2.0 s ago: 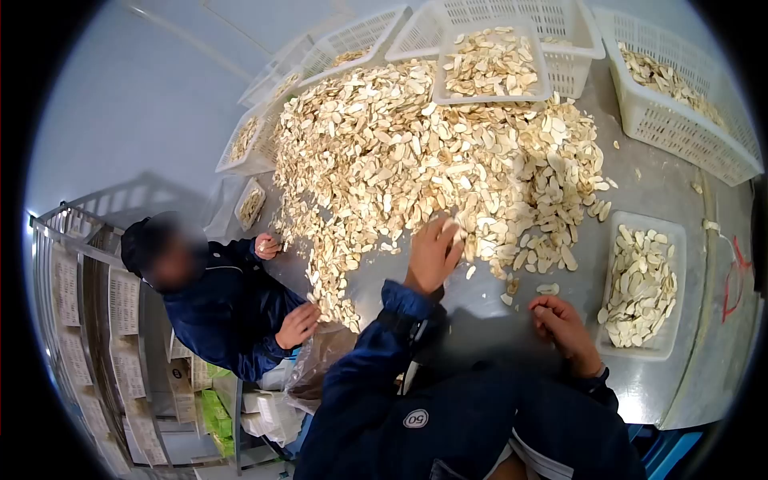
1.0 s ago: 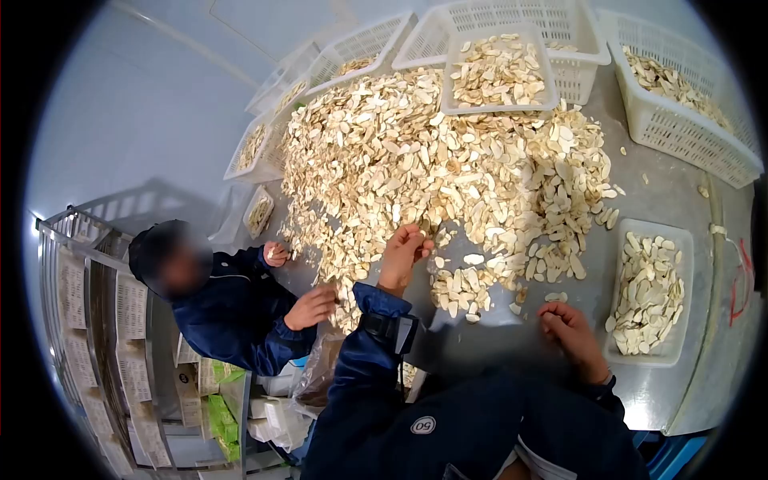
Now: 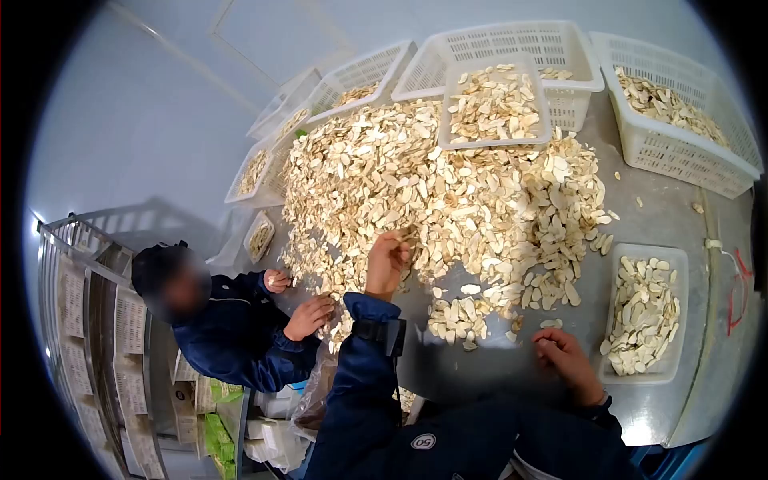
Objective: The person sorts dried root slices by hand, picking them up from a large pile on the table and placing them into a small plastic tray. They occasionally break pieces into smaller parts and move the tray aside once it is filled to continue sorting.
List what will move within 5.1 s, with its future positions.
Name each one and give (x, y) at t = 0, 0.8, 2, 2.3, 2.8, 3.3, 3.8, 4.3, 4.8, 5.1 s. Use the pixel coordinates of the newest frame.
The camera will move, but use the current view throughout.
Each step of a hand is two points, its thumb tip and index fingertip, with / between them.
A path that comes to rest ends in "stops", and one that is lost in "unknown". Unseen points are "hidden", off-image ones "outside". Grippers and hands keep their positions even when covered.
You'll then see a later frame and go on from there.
small bunch of dried root pieces: (406, 244) (401, 261) (413, 270) (408, 270) (399, 271) (394, 128) hidden hidden hidden hidden
left hand: (395, 238)/(399, 235) (396, 252)/(397, 253) (410, 257)/(416, 260) (423, 255)/(416, 254) (389, 262)/(402, 261) (371, 102)/(401, 117) (393, 192)/(408, 197) (446, 281)/(449, 276) (489, 300)/(487, 289) (545, 333)/(547, 329)

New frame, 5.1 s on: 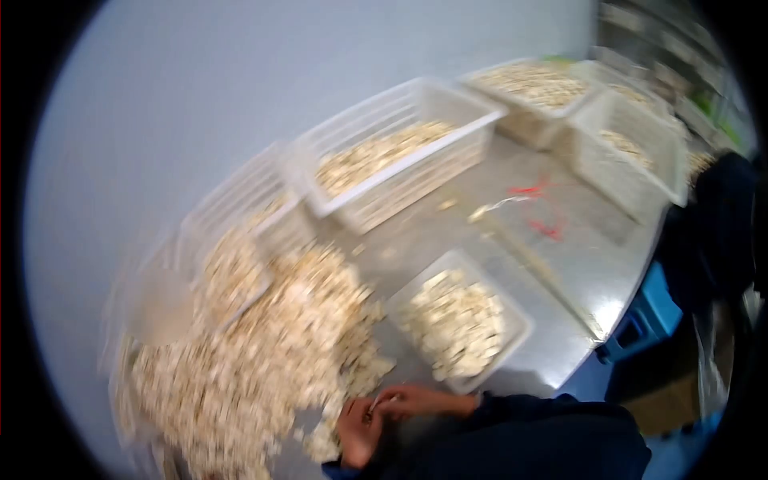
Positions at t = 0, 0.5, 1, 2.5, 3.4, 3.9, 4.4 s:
handful of pale dried root slices: hidden hidden hidden (401, 403) (383, 402) (401, 403) (400, 405)
left hand: (377, 407)/(375, 403) (390, 408)/(385, 399) (374, 413)/(371, 407) (340, 387)/(333, 385) (371, 397)/(375, 393) (323, 377)/(321, 370) (335, 396)/(335, 390)
right hand: (381, 406)/(376, 407) (381, 399)/(378, 400) (384, 405)/(377, 403) (386, 398)/(382, 400) (386, 390)/(375, 392) (388, 396)/(384, 401) (386, 400)/(381, 402)

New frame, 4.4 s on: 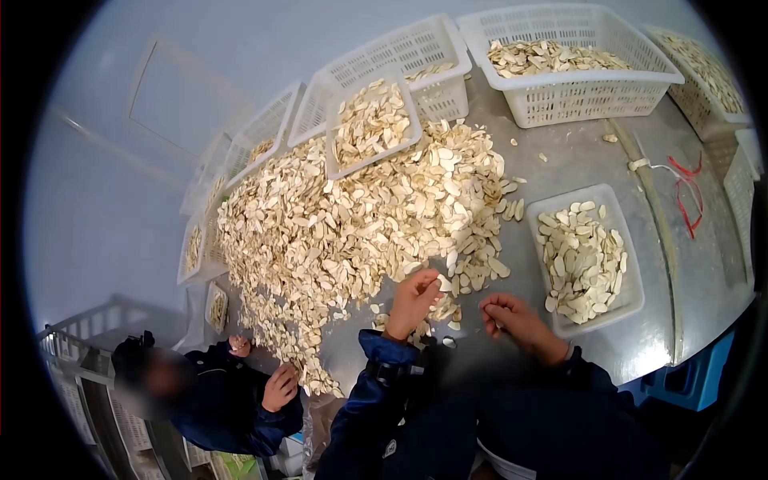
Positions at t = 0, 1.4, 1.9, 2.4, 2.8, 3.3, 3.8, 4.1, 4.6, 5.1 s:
handful of pale dried root slices: (497, 320) (496, 320) (489, 329) (491, 325) (492, 328) (494, 319) (499, 318) (497, 319) (498, 318) (505, 306)
left hand: (437, 282)/(438, 277) (413, 274)/(409, 265) (413, 267)/(408, 264) (444, 295)/(446, 292) (423, 269)/(422, 267) (454, 269)/(449, 268) (459, 247)/(462, 237) (454, 248)/(457, 237) (451, 257)/(452, 258) (465, 286)/(471, 289)

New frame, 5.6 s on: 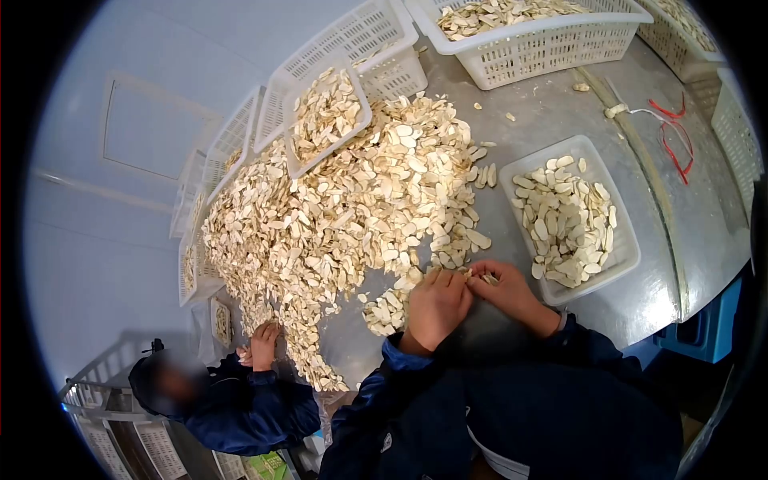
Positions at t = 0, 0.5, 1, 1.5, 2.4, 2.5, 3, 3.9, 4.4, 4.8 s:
left hand: (465, 284)/(460, 286) (460, 281)/(472, 290) (462, 284)/(472, 298) (443, 249)/(442, 236) (463, 281)/(462, 274) (465, 281)/(464, 276) (455, 277)/(458, 265) (417, 242)/(410, 233) (422, 258)/(428, 252) (426, 287)/(423, 275)
right hand: (470, 280)/(469, 273) (471, 280)/(460, 276) (472, 274)/(463, 274) (483, 264)/(470, 269) (472, 277)/(467, 275) (471, 278)/(467, 278) (473, 274)/(472, 276) (472, 274)/(464, 279) (475, 266)/(463, 272) (472, 275)/(461, 281)

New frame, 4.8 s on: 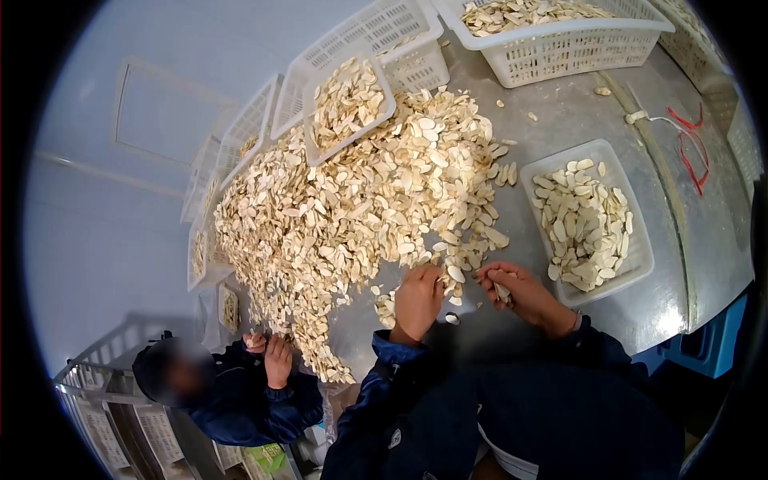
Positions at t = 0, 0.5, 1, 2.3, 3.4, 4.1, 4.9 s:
left hand: (442, 282)/(440, 270) (455, 288)/(459, 280) (419, 263)/(416, 256) (396, 306)/(390, 301) (375, 316)/(376, 307) (396, 338)/(380, 333) (385, 333)/(378, 326)
right hand: (490, 273)/(478, 278) (483, 281)/(472, 286) (480, 296)/(473, 288) (483, 287)/(476, 285) stops

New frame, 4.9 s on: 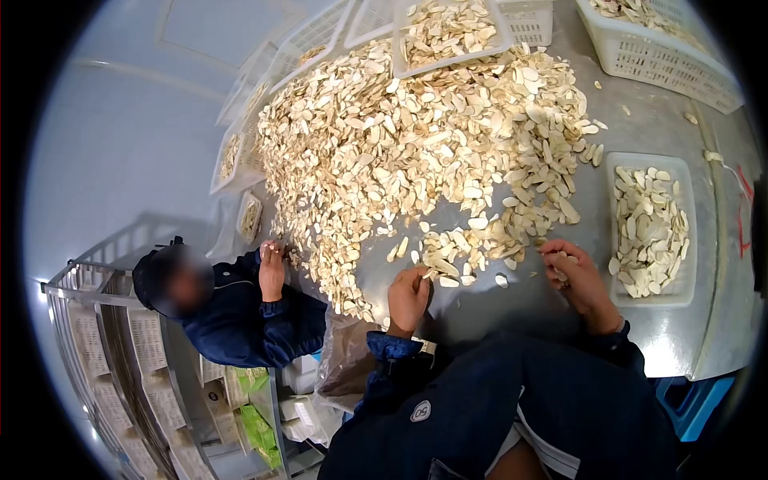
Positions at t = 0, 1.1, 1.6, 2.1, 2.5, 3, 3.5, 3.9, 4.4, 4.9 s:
small pale dried root slice: hidden hidden hidden hidden (428, 274) (526, 254) (531, 260) (531, 261) hidden hidden
left hand: (427, 278)/(421, 268) (403, 276)/(406, 276) (435, 264)/(437, 261) (435, 278)/(432, 273) (430, 274)/(435, 271) (525, 267)/(522, 260) (530, 271)/(526, 267) (528, 273)/(527, 267) (531, 273)/(537, 250) (531, 272)/(539, 246)
right hand: (551, 256)/(544, 252) (550, 257)/(545, 252) (552, 255)/(544, 251) (551, 256)/(543, 251) (550, 257)/(543, 253) (540, 270)/(532, 267) (536, 273)/(535, 273) stops

